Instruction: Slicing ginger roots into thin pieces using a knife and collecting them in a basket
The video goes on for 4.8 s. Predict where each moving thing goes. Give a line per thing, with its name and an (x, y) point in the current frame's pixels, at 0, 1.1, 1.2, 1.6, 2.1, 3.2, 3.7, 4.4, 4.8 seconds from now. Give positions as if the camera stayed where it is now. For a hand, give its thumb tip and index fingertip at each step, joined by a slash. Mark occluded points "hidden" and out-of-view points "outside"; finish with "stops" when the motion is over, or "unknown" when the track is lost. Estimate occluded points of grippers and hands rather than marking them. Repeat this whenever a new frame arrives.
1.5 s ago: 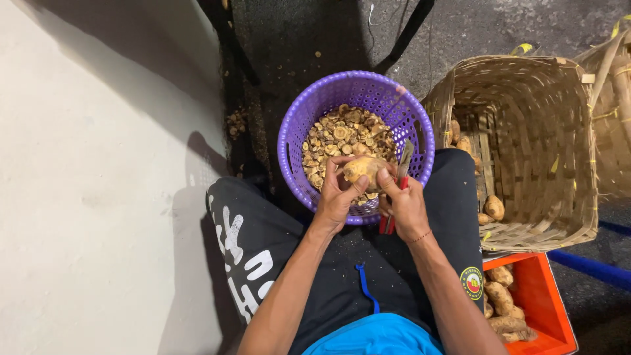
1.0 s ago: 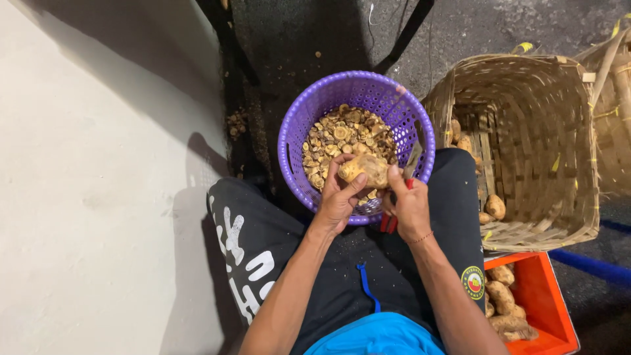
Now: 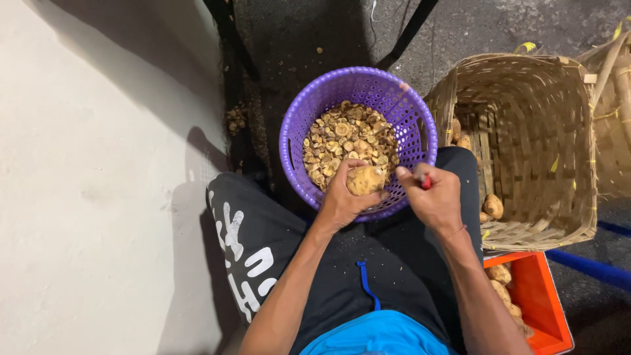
red-handled knife: (423, 180) (415, 183) (442, 171) (423, 178) (427, 182) (404, 188) (406, 189) (428, 177) (405, 198)
plump tan root: (365, 179) (374, 194) (379, 209) (363, 183) (387, 200) (371, 199) (373, 197) (377, 204) (372, 197)
left hand: (391, 200)/(370, 166) (394, 217)/(379, 182) (402, 232)/(384, 194) (378, 185)/(368, 163) (387, 202)/(391, 171) (391, 206)/(381, 193) (387, 212)/(375, 192) (395, 222)/(379, 190) (391, 216)/(378, 196)
right hand: (400, 171)/(413, 188) (409, 187)/(415, 188) (434, 173)/(443, 175) (401, 176)/(401, 191) (392, 185)/(395, 175) (397, 187)/(407, 188) (398, 189)/(407, 191) (419, 180)/(426, 181) (401, 196)/(406, 198)

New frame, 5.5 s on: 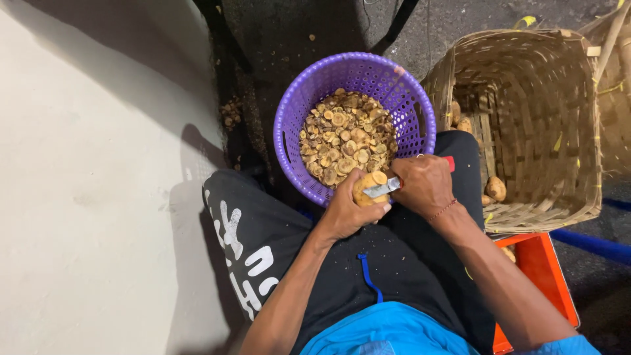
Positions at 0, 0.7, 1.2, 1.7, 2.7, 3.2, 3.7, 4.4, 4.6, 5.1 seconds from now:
red-handled knife: (402, 181) (401, 180) (438, 169) (416, 175) (367, 211) (377, 209) (386, 218) (390, 191) (398, 189) (397, 192)
plump tan root: (371, 189) (372, 194) (366, 189) (351, 182) (353, 191) (353, 194) (356, 194) (357, 192) (361, 193) (355, 191)
left hand: (388, 207)/(374, 186) (388, 212)/(373, 185) (388, 209)/(372, 174) (339, 166)/(355, 164) (340, 172)/(352, 175) (340, 162)/(356, 178) (342, 168)/(357, 184) (356, 171)/(364, 182) (349, 167)/(361, 179) (345, 163)/(358, 172)
right hand: (393, 175)/(404, 181) (394, 180)/(404, 180) (428, 172)/(436, 180) (403, 172)/(409, 166) (384, 227)/(365, 205) (390, 224)/(372, 203) (397, 224)/(377, 206) (366, 188)/(370, 178) (380, 178)/(375, 180) (376, 181)/(370, 177)

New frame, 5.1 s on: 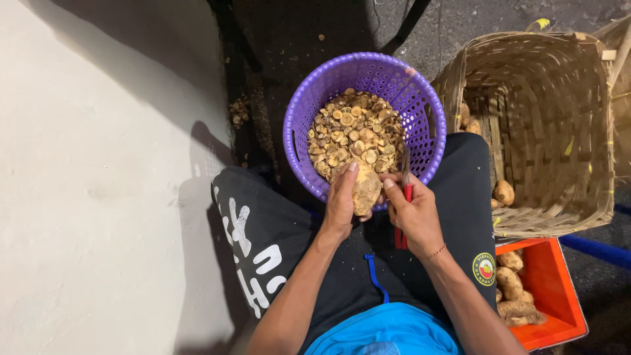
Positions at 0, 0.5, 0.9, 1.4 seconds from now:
red-handled knife: (406, 191) (404, 193) (399, 198) (567, 217)
plump tan root: (364, 189) (368, 183) (371, 185) (565, 175)
left hand: (355, 161)/(368, 171) (353, 166)/(363, 162) (352, 171)/(366, 164) (321, 183)/(328, 191)
right hand: (385, 180)/(379, 176) (386, 184)/(384, 175) (360, 202)/(378, 167) (581, 192)/(557, 183)

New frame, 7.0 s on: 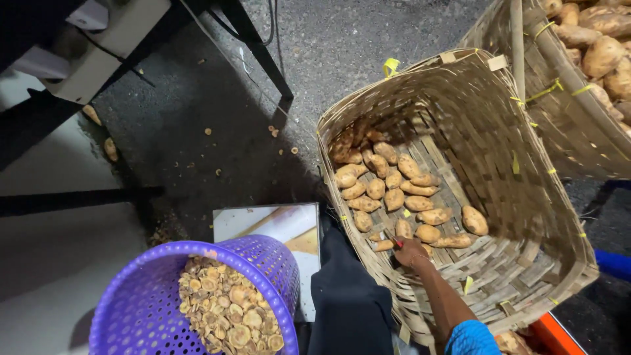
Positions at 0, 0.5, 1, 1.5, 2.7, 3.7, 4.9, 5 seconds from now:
red-handled knife: (396, 244) (426, 255) outside outside outside outside outside outside
oblong tan root: (422, 251) (413, 266) (273, 349) outside outside outside outside outside
right hand: (395, 252)/(393, 240) (403, 259)/(405, 251) outside/(291, 354) outside outside outside outside outside

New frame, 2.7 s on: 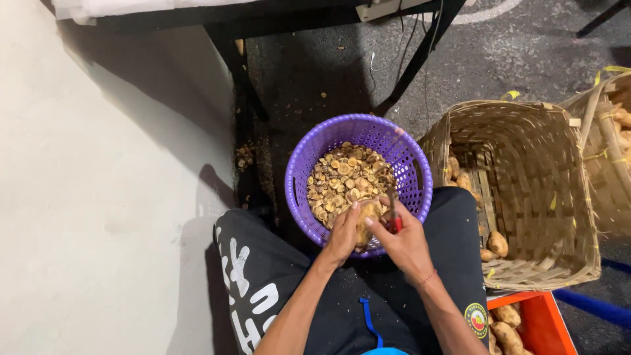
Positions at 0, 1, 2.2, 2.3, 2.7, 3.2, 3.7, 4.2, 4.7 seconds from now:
red-handled knife: (395, 219) (420, 217) (399, 235) (397, 234) (399, 236) (429, 220) (400, 240) (400, 242) (430, 223)
oblong tan root: (366, 221) (360, 213) (363, 226) (365, 227) (370, 231) (367, 240) (372, 233) (373, 237) (369, 238)
left hand: (357, 201)/(377, 204) (365, 222)/(371, 205) (390, 243)/(374, 225) (392, 244)/(375, 227) (394, 245)/(376, 231) (393, 254)/(374, 238) (388, 250)/(376, 233) (388, 252)/(377, 235) (386, 246)/(372, 225)
right hand: (364, 219)/(374, 199) (401, 205)/(395, 205) (381, 225)/(401, 242) (375, 233)/(401, 240) (376, 237)/(398, 237) (421, 222)/(429, 225) (393, 236)/(395, 239) (392, 237)/(400, 243) (428, 227)/(433, 232)

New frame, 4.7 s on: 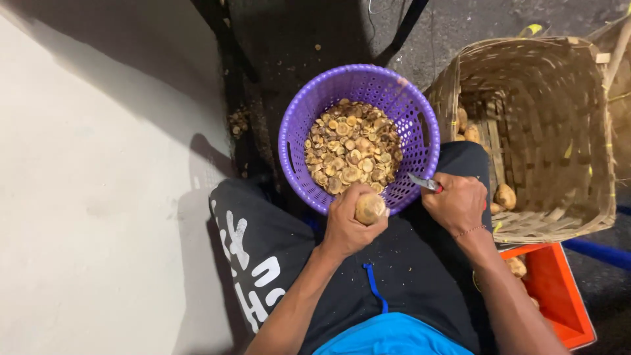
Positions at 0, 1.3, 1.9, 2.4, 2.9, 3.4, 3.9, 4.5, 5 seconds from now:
red-handled knife: (436, 186) (365, 210) (365, 215) (374, 210) (380, 216) (383, 215) (401, 209) (367, 216) (363, 219)
oblong tan root: (370, 208) (352, 187) (355, 189) (355, 190) (357, 191) (352, 190) stops
left hand: (389, 216)/(373, 194) (336, 181)/(355, 167) (341, 181)/(355, 172) (337, 175)/(358, 192) (340, 179)/(360, 198) (335, 175)/(351, 168) (333, 172)/(362, 168) (341, 179)/(352, 181) (334, 177)/(357, 188)
right hand: (433, 191)/(439, 196) (380, 228)/(365, 207) (379, 230)/(362, 210) (381, 219)/(364, 201) (386, 217)/(369, 204) (391, 227)/(376, 204) (406, 214)/(395, 193) (380, 233)/(369, 208) (380, 234)/(365, 211)

